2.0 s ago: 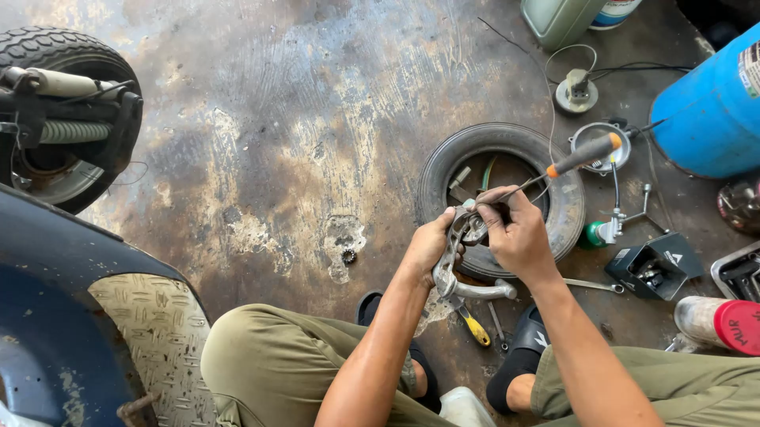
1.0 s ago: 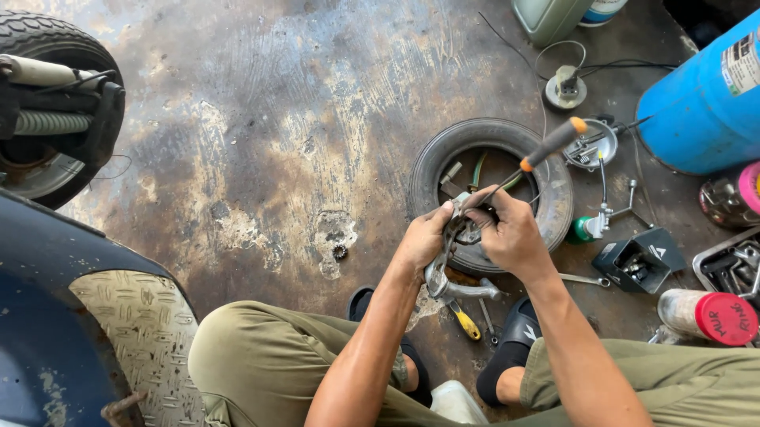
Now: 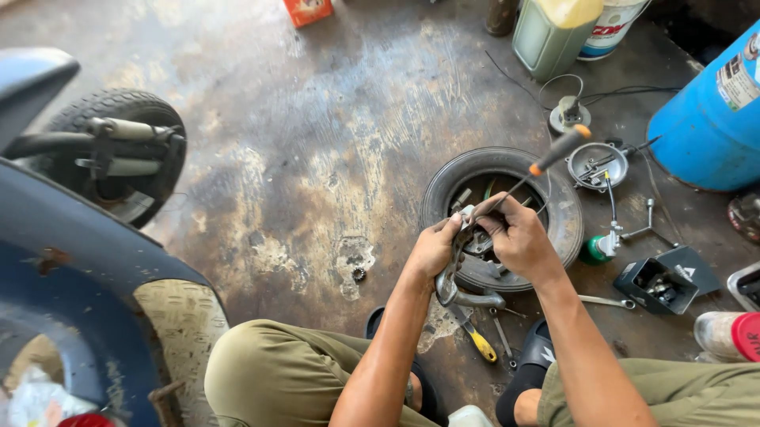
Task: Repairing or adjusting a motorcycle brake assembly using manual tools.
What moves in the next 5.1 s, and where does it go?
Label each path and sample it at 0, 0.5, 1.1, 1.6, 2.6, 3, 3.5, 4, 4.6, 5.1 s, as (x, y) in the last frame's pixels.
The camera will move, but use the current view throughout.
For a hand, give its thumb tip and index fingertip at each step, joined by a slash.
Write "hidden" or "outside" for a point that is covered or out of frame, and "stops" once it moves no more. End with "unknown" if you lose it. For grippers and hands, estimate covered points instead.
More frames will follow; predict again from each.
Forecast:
metal brake pedal assembly with cable: (457, 251) (449, 249) (444, 256) (453, 263) (439, 267) (438, 265) (442, 288) (459, 284) (462, 220) (452, 224)
orange and grey screwdriver: (537, 170) (533, 168) (522, 163) (509, 163) (527, 171) (534, 200) (530, 232) (537, 255) (482, 170) (483, 259)
left hand: (457, 217)/(458, 221) (456, 210)/(458, 223) (447, 218)/(449, 237) (446, 222)/(455, 240) (439, 226)/(445, 232) (436, 222)/(443, 234) (446, 256)/(450, 257) (451, 260)/(459, 265) (459, 244)/(441, 210) (458, 251)/(440, 221)
right hand: (478, 220)/(477, 219) (477, 218)/(481, 210) (475, 219)/(479, 213) (473, 222)/(478, 219) (474, 228)/(472, 227) (470, 231)/(472, 236) (474, 264)/(472, 256) (483, 290)/(476, 276) (532, 232)/(523, 223) (544, 313)/(535, 301)

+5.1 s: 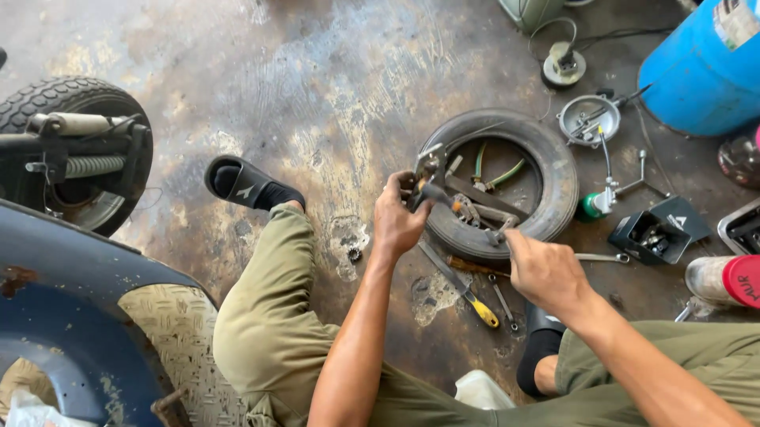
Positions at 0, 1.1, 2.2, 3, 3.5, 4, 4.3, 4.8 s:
metal brake pedal assembly with cable: (425, 178) (403, 150) (420, 189) (424, 193) (427, 191) (428, 193) (429, 194) (437, 196)
orange and grey screwdriver: (457, 206) (511, 142) (579, 133) (566, 180) (544, 220) (550, 222) (544, 219) (548, 178)
left hand: (434, 202)/(414, 177) (413, 168)/(395, 152) (395, 191)/(415, 190) (401, 194)/(412, 196) (411, 195)/(419, 203) (413, 195)/(420, 206) (417, 197)/(423, 208) (428, 196)/(430, 213)
right hand: (518, 248)/(509, 238) (539, 201)/(527, 197) (514, 211)/(506, 206) (467, 201)/(471, 189) (456, 212)/(457, 199) (457, 212)/(460, 198) (457, 209)/(458, 196) (459, 189)/(461, 191)

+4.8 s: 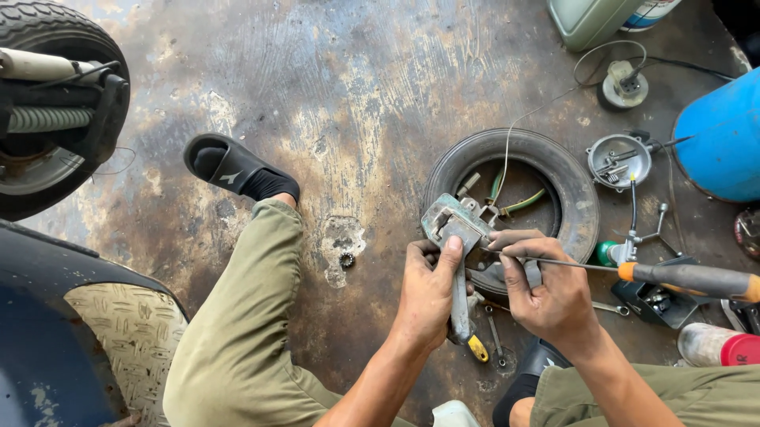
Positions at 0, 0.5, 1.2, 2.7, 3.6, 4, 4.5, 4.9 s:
metal brake pedal assembly with cable: (461, 235) (463, 236) (466, 233) (476, 233) stops
orange and grey screwdriver: (626, 272) (591, 281) (606, 299) (608, 282) (622, 274) (615, 273) (600, 286) (625, 271)
left hand: (452, 237)/(446, 250) (455, 243)/(446, 250) (461, 243)/(450, 250) (477, 244)/(462, 248) stops
right hand: (504, 249)/(507, 253) (499, 274)/(499, 259) (502, 272)/(504, 260) (515, 274)/(512, 261) (516, 272)/(516, 259) (516, 276)/(514, 264) (511, 277)/(507, 269) (516, 273)/(516, 261)

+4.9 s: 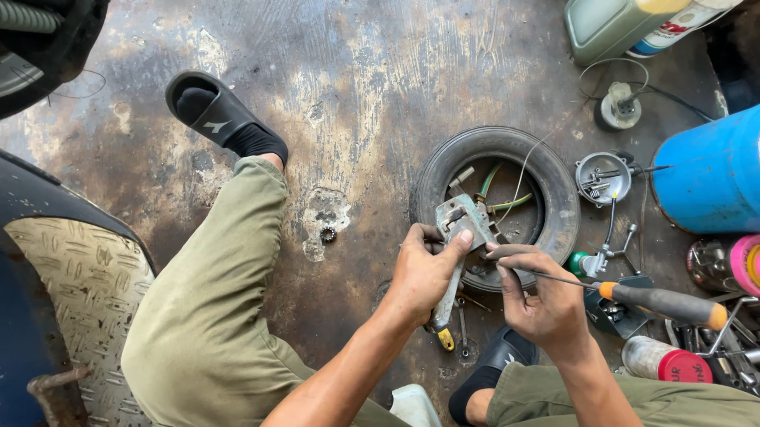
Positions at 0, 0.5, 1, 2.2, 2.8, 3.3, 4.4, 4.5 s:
metal brake pedal assembly with cable: (464, 229) (465, 228) (465, 230) (469, 229) (472, 229) (481, 229) (469, 219) (468, 219)
orange and grey screwdriver: (607, 289) (603, 286) (579, 297) (595, 293) (631, 284) (720, 298) (592, 348) (591, 339)
right hand: (499, 276)/(504, 264) (499, 273)/(503, 262) (494, 277)/(492, 264) (496, 263)/(494, 267) (506, 264)/(510, 267) (550, 267)/(576, 259) (498, 270)/(497, 268) (496, 270)/(494, 268)

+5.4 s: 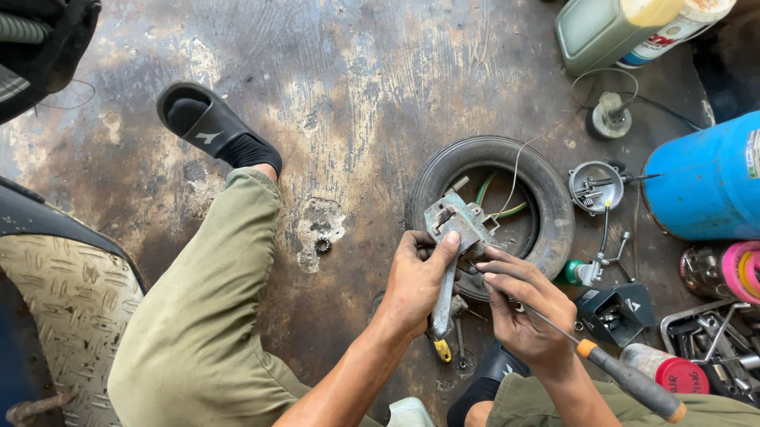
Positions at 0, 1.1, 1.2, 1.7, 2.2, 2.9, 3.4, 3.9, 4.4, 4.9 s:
orange and grey screwdriver: (585, 349) (636, 358) (608, 371) (590, 360) (594, 342) (613, 313) (601, 331) (600, 347) (579, 361) (574, 362)
right hand: (487, 285)/(486, 284) (504, 296)/(514, 289) (492, 294)/(501, 289) (482, 292)/(488, 289) (485, 286)/(492, 277) (491, 293)/(497, 282) (486, 284)/(494, 273) (486, 281)/(492, 278) (486, 280)/(497, 286) (485, 281)/(493, 287)

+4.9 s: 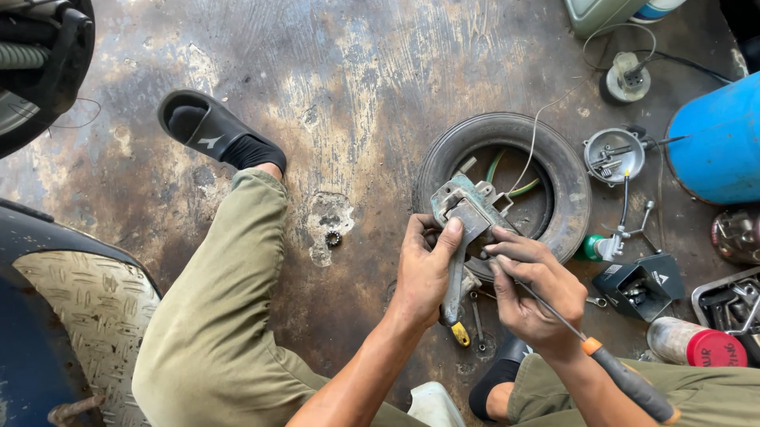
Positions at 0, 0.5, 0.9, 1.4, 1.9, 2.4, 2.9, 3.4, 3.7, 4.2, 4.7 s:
orange and grey screwdriver: (590, 346) (629, 348) (633, 340) (612, 367) (610, 372) (615, 371) (621, 373) (615, 373) (615, 364) (710, 337) (636, 353)
left hand: (454, 226)/(452, 226) (458, 225)/(454, 227) (460, 228)/(454, 227) (458, 228)/(455, 228) (459, 229)/(456, 227) (460, 228)/(457, 228) (462, 232)/(458, 227) (458, 232)/(456, 226) (455, 236)/(455, 230) (441, 223)/(447, 225) (431, 223)/(446, 225)
right hand: (493, 268)/(501, 273) (508, 269)/(524, 272) (509, 264)/(526, 266) (510, 268)/(526, 270) (508, 270)/(523, 273) (510, 269)/(524, 274) (515, 269)/(528, 274) (511, 271)/(525, 275) (507, 269)/(519, 269) (563, 259)/(585, 257) (503, 278)/(516, 268)

